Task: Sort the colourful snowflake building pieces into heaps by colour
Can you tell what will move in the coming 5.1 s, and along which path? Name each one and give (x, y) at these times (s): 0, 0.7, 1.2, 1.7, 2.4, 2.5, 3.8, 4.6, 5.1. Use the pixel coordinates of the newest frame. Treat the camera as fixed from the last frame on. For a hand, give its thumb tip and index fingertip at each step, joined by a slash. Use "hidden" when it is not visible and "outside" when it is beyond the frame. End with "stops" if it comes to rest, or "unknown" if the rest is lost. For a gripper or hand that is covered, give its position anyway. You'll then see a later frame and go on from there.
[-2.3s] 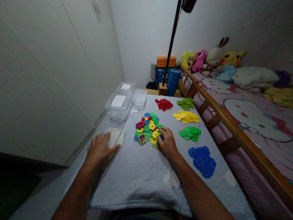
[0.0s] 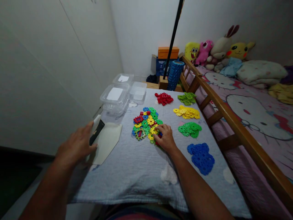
yellow snowflake piece: (155, 130) (155, 130) (155, 130) (155, 130) (155, 130) (155, 130) (155, 131) (157, 131) (190, 110)
left hand: (95, 141)/(92, 124) (86, 147)/(87, 129) stops
right hand: (154, 134)/(154, 130) (155, 134)/(154, 130) (155, 134)/(155, 129) (156, 134)/(154, 127) (155, 134)/(154, 128) (155, 135)/(155, 128) (156, 135)/(155, 128) (158, 132)/(157, 133) (189, 110)/(190, 111)

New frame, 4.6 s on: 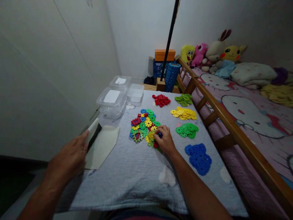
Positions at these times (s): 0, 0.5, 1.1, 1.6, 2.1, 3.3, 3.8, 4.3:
folded white cloth: (95, 147) (97, 146) (103, 144) (103, 141) (97, 145) stops
yellow snowflake piece: (154, 133) (187, 111) (191, 112) (192, 113) (192, 113) hidden hidden hidden
lime green square piece: hidden (153, 136) (153, 136) (153, 136) (153, 136) (188, 105) (187, 101) (186, 98)
left hand: (87, 143)/(86, 133) (86, 149)/(88, 133) (96, 152)/(100, 139) (102, 152)/(105, 150) (103, 153)/(104, 150) (142, 117)/(141, 115) stops
right hand: (155, 134)/(155, 135) (186, 111)/(187, 112) (193, 111)/(192, 111) (164, 126)/(162, 126) (155, 135)/(153, 131) (186, 104)/(191, 102) unknown

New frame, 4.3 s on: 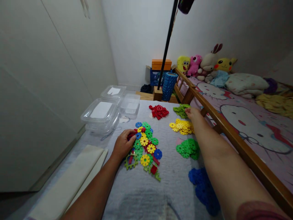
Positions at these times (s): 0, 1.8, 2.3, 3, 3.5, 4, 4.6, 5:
green snowflake piece: (155, 141) (155, 141) (155, 141) (155, 141) (154, 140) (157, 143) (190, 144) (189, 144)
right hand: (184, 105)/(188, 106) (184, 113)/(185, 109) (177, 113)/(176, 109) (157, 141)/(154, 136) (155, 143)/(153, 137) (158, 143)/(157, 141) (192, 144)/(189, 142) (189, 144)/(187, 142)

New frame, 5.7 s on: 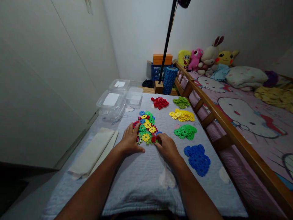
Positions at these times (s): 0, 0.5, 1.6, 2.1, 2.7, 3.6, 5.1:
lime green triangular piece: (155, 143) (152, 137) (185, 103) (183, 103) stops
red gear-edged piece: (136, 125) (137, 123) (139, 121) (139, 121) (139, 121) (136, 123) (160, 102)
left hand: (143, 150)/(139, 124) (146, 142)/(141, 124) (143, 132)/(139, 121) (142, 132)/(140, 121) (142, 131)/(140, 122) (130, 124)/(131, 119) (133, 124)/(133, 120)
right hand: (156, 143)/(156, 140) (156, 139)/(154, 140) (184, 104)/(185, 103) (180, 100)/(182, 100) (182, 103)/(184, 102) (142, 127)/(139, 123) (163, 104)/(161, 104)

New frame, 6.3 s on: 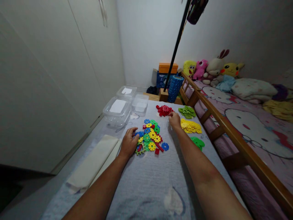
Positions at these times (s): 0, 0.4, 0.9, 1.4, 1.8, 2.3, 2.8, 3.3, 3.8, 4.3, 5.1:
small red connector piece: hidden hidden (156, 133) (154, 134) (164, 119) (167, 116) (166, 115) hidden hidden hidden hidden
small red building piece: (153, 126) (153, 126) (153, 126) (153, 126) (153, 126) (153, 126) (155, 126) (166, 119) (169, 114) stops
right hand: (170, 118)/(167, 116) (156, 131)/(154, 131) (158, 137)/(155, 134) (156, 136)/(153, 136) (165, 121)/(164, 121) (168, 118)/(166, 116) (155, 129)/(152, 124) (165, 120)/(165, 118) (168, 115)/(167, 112) (160, 123)/(158, 121) (151, 132)/(147, 124)

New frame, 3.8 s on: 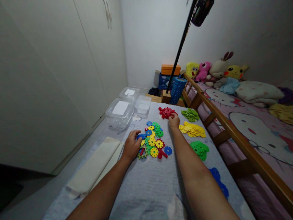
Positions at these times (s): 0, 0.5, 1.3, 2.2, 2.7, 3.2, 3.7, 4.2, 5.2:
yellow snowflake piece: (151, 128) (151, 128) (151, 128) (153, 131) (157, 132) (184, 122) (196, 127) (198, 129) (198, 129)
right hand: (171, 117)/(170, 114) (163, 125)/(161, 123) (154, 135)/(150, 126) (156, 134)/(154, 133) (157, 132)/(159, 132) (184, 123)/(184, 123) (197, 125)/(196, 125) (162, 132)/(161, 123) (161, 135)/(158, 134)

